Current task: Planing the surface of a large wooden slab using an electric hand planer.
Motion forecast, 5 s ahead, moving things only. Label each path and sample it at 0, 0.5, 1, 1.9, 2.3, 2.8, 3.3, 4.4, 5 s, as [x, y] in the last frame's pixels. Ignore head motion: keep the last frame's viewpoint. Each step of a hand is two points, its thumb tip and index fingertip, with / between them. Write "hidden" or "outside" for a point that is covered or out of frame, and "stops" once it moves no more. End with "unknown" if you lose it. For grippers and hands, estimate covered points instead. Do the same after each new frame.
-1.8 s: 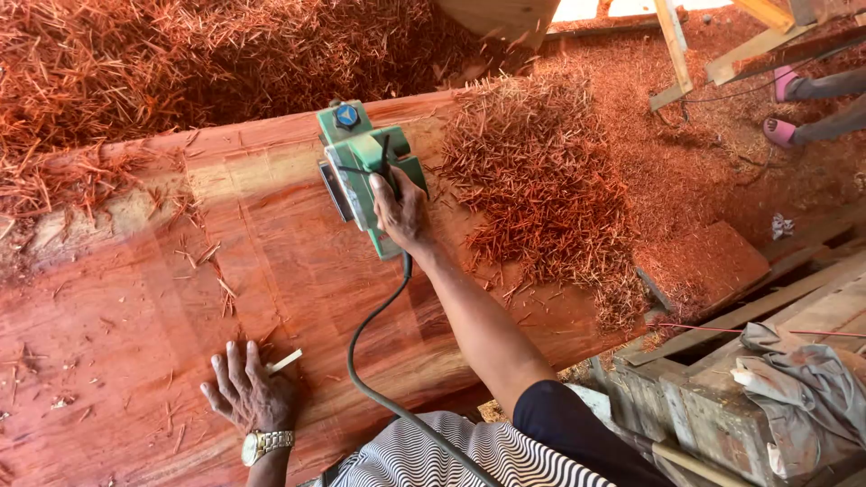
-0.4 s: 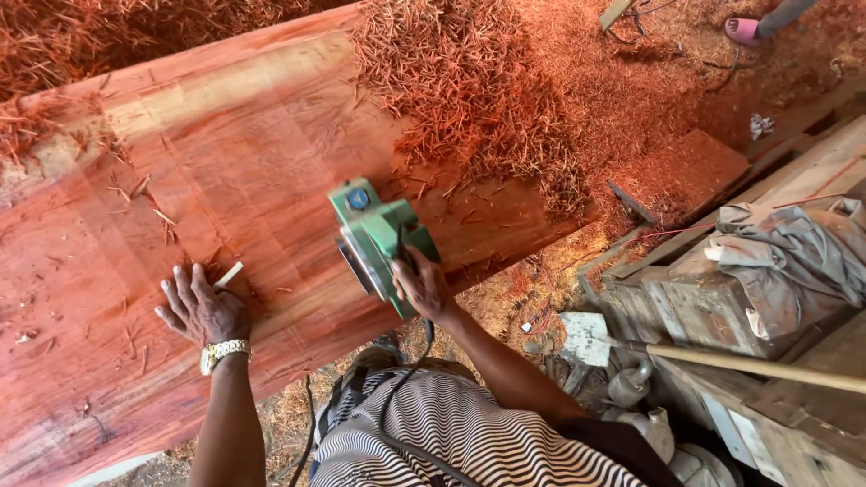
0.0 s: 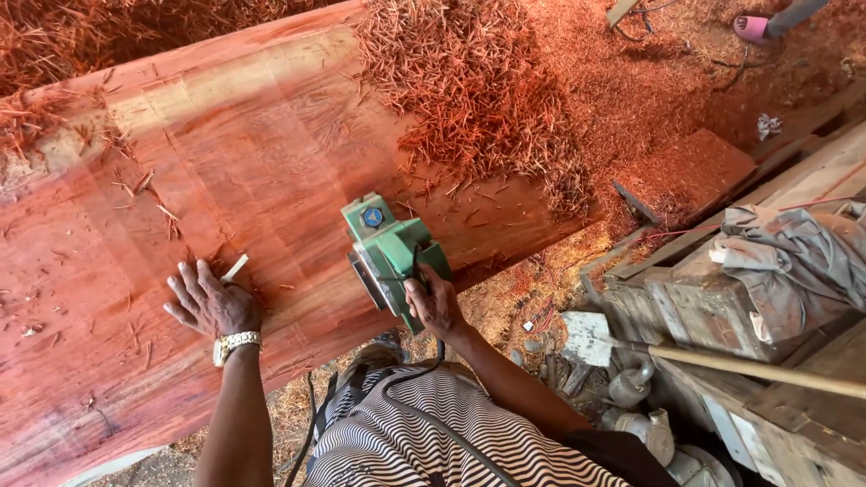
green electric hand planer: [395, 257] [354, 188] [317, 144] [268, 59] [353, 158] [410, 235] [353, 123] [377, 156] [474, 300]
small pale wooden stick: [235, 266] [242, 268] [249, 281] [252, 283] [259, 285] [261, 287] [258, 288] [246, 292] [280, 248]
left hand: [228, 288]/[201, 259] [236, 290]/[205, 258] [241, 300]/[209, 269] [238, 293]/[214, 275] [252, 307]/[222, 278] [254, 309]/[223, 281] [249, 307]/[219, 278] [240, 311]/[212, 284] [281, 255]/[278, 240]
right hand: [410, 282]/[406, 280] [365, 198]/[365, 211] [330, 149]/[326, 158] [275, 56]/[281, 73] [364, 173]/[366, 160] [429, 259]/[434, 236] [364, 137]/[366, 118] [391, 171]/[389, 154] [496, 330]/[499, 312]

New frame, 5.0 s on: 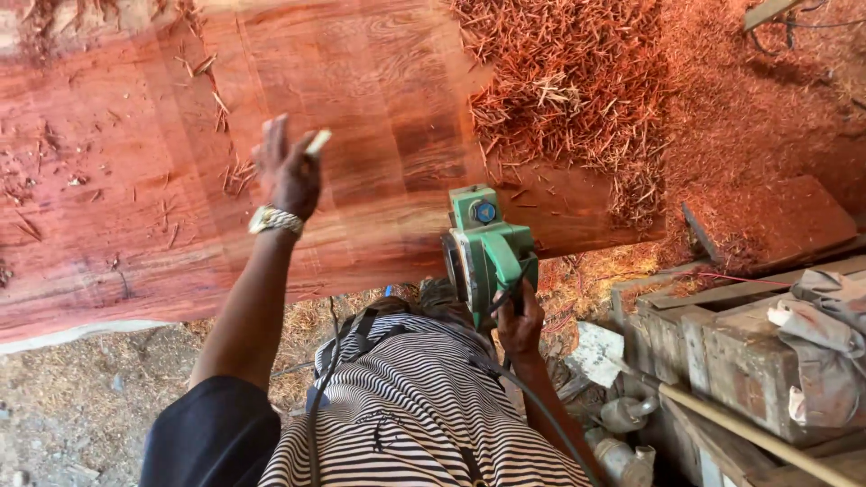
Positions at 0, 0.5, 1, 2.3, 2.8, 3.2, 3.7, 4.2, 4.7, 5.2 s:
green electric hand planer: [489, 257] [474, 198] [467, 168] outside [471, 58] [497, 220] [494, 185] [473, 45] outside [450, 39]
small pale wooden stick: [317, 142] [526, 159] [524, 6] [297, 108] [296, 106] [296, 111] [297, 109] [306, 104] [309, 110] [316, 110]
pile of red wood shavings: [566, 81] [555, 37] outside hidden hidden hidden hidden hidden hidden hidden
left hand: [316, 150]/[317, 133] [505, 149]/[543, 140] outside [286, 121]/[277, 86] [286, 119]/[277, 94] [290, 126]/[277, 98] [290, 124]/[273, 96] [297, 125]/[279, 91] [299, 126]/[281, 91] [305, 123]/[282, 99]
right hand: [500, 293]/[509, 277] [472, 238]/[486, 219] [466, 213]/[476, 186] outside [489, 69]/[479, 67] [518, 247]/[509, 238] [519, 210]/[510, 202] [502, 49]/[491, 74] outside [481, 36]/[471, 32]

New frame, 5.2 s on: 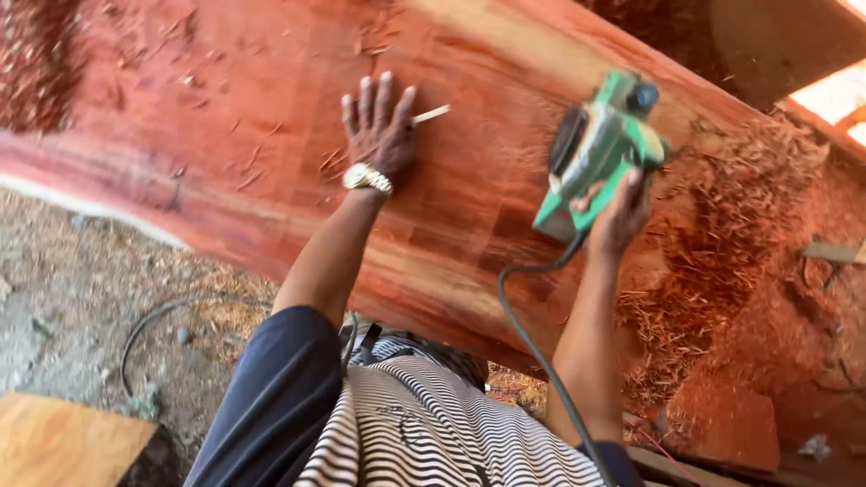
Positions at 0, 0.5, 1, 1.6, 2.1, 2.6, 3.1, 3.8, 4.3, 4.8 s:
green electric hand planer: [604, 152] [529, 300] [558, 209] [591, 119] [623, 50] [572, 184] [523, 302] [600, 121] [637, 44] [584, 216]
small pale wooden stick: [430, 115] [456, 141] [458, 145] [462, 145] [456, 141] [465, 137] [458, 140] [459, 137] [457, 130] [448, 134]
left hand: [411, 118]/[408, 86] [431, 138]/[438, 116] [433, 145]/[439, 120] [432, 144]/[442, 120] [431, 137]/[438, 112] [437, 132]/[446, 111] [435, 134]/[441, 116] [435, 138]/[449, 112] [434, 129]/[448, 105] [428, 132]/[440, 111]
right hand: [636, 173]/[622, 156] [554, 344]/[544, 316] [595, 235]/[577, 217] [646, 127]/[622, 118] [683, 43]/[655, 43] [608, 211]/[591, 191] [540, 343]/[528, 331] [634, 127]/[606, 144] [677, 36]/[645, 54] [599, 240]/[584, 236]

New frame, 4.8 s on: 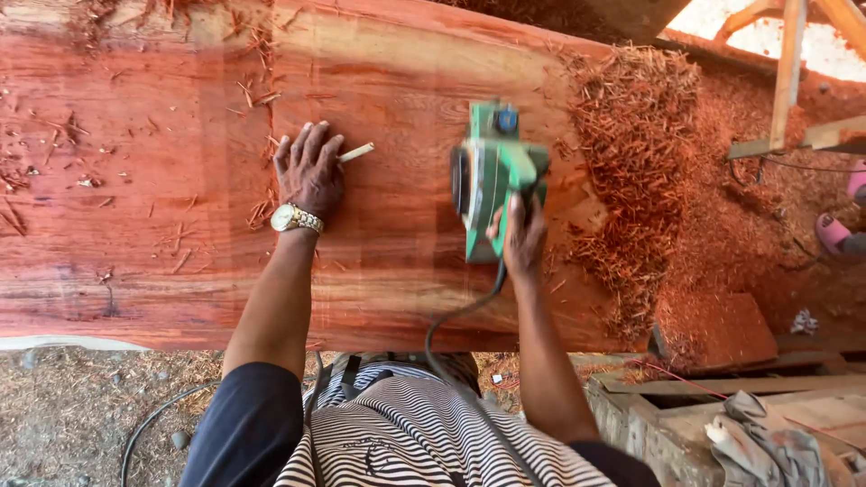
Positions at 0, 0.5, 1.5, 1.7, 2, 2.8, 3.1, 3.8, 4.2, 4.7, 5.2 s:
green electric hand planer: [498, 179] [502, 277] [522, 59] [521, 30] [522, 63] [486, 344] [481, 331] [479, 216] [489, 145] [494, 97] [498, 40]
small pale wooden stick: [356, 153] [350, 152] [353, 149] [352, 149] [351, 154] [336, 151] [338, 160] [342, 166] [350, 168] [355, 166] [359, 170]
left hand: [337, 158]/[340, 136] [332, 165]/[333, 139] [333, 155]/[337, 130] [334, 150]/[336, 130] [331, 155]/[335, 135] [325, 157]/[328, 136] [324, 169]/[322, 147] [327, 174]/[326, 151] [334, 173]/[334, 150] stops
right hand: [517, 195]/[506, 196] [526, 306]/[506, 315] [548, 51]/[532, 68] [548, 19]/[530, 34] [513, 70]/[526, 63] [481, 395]/[495, 371] [476, 380]/[488, 361] [473, 249]/[483, 238] [483, 168]/[492, 163] [490, 118]/[499, 103] [497, 41]/[504, 35]

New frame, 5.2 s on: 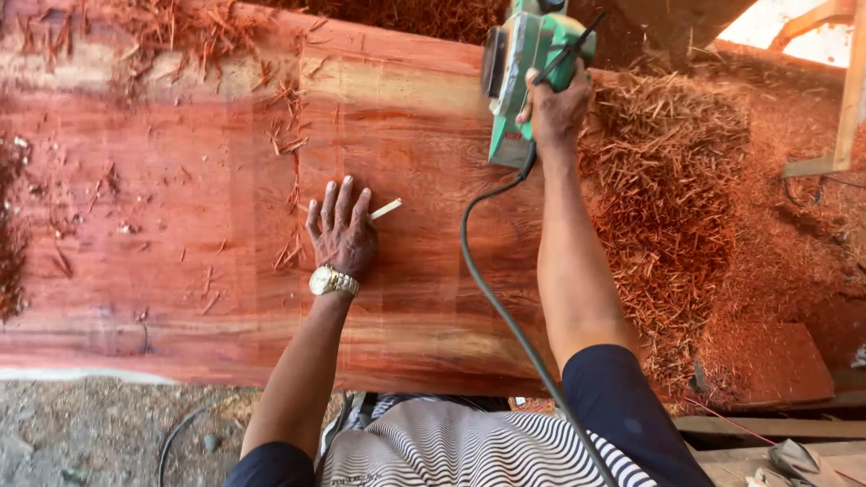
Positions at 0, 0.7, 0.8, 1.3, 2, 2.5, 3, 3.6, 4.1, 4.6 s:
green electric hand planer: [536, 70] [515, 263] [512, 310] [513, 392] [517, 247] [525, 136] [524, 47] [503, 282] [493, 266] [493, 162]
small pale wooden stick: [386, 208] [385, 201] [387, 200] [388, 202] [400, 210] [400, 200] [398, 195] [408, 197] stops
left hand: [365, 210]/[366, 187] [368, 206]/[365, 189] [368, 208]/[367, 190] [371, 210]/[369, 192] [378, 219]/[379, 195] [378, 211]/[381, 182] [377, 204]/[375, 178] [391, 210]/[389, 186] stops
right hand: [535, 72]/[542, 65] [529, 293]/[515, 284] [526, 346]/[516, 321] [531, 449]/[519, 410] [545, 261]/[521, 272] [552, 129]/[527, 153] [548, 32]/[523, 39] [527, 307]/[505, 305] [514, 291]/[493, 298] [515, 162]/[495, 189]

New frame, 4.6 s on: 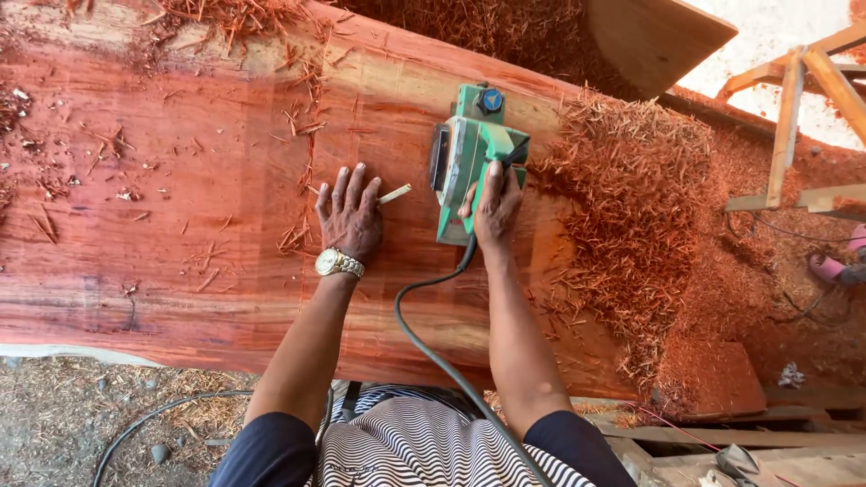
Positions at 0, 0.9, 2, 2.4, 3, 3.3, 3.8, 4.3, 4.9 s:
green electric hand planer: [478, 160] [487, 94] [470, 138] [478, 81] [475, 276] [481, 245] [497, 122] [502, 102] [487, 321]
right hand: [497, 161]/[477, 185] [500, 96]/[487, 104] [488, 139]/[473, 154] [497, 67]/[480, 78] [491, 297]/[472, 296] [498, 263]/[481, 267] [520, 117]/[501, 133] [520, 110]/[506, 102] [496, 355]/[489, 329]

